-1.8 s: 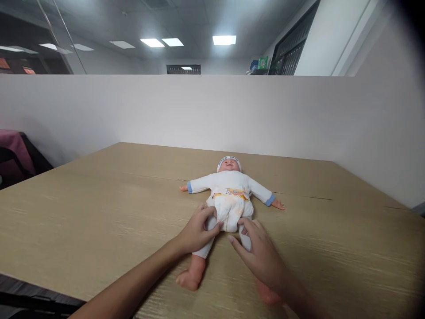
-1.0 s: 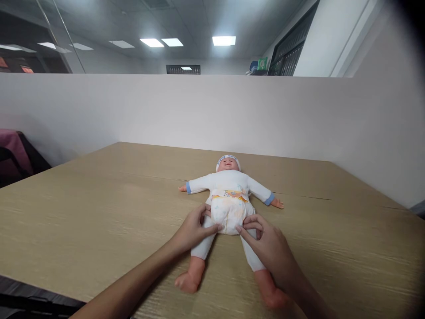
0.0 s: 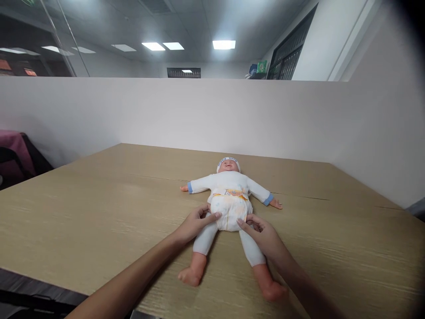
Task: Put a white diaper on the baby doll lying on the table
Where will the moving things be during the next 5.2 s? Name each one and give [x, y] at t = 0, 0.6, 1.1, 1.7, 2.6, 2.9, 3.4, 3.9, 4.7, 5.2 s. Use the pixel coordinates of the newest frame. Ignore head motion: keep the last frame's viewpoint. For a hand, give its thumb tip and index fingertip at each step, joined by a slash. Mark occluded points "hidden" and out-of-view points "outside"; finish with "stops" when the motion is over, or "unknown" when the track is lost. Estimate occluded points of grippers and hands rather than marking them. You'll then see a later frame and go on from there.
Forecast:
right hand: [237, 220]/[239, 225] [239, 218]/[239, 223] [239, 218]/[239, 222] [239, 218]/[239, 223] [235, 220]/[237, 225] [235, 221]/[235, 222] [233, 222]/[232, 218] stops

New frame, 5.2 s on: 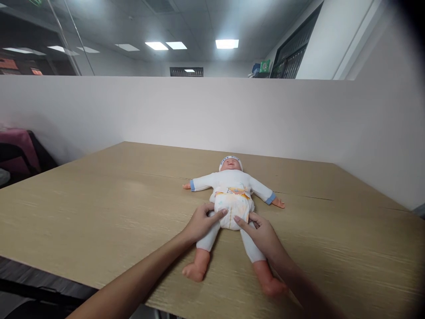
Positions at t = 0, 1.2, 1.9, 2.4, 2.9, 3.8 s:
left hand: [228, 210]/[223, 219] [222, 204]/[221, 218] [221, 208]/[218, 217] [203, 204]/[204, 201] [210, 186]/[206, 178] [210, 186]/[205, 180]
right hand: [235, 216]/[234, 216] [239, 214]/[234, 215] [242, 225]/[239, 218] [263, 217]/[262, 212] [255, 193]/[255, 184] [255, 192]/[256, 186]

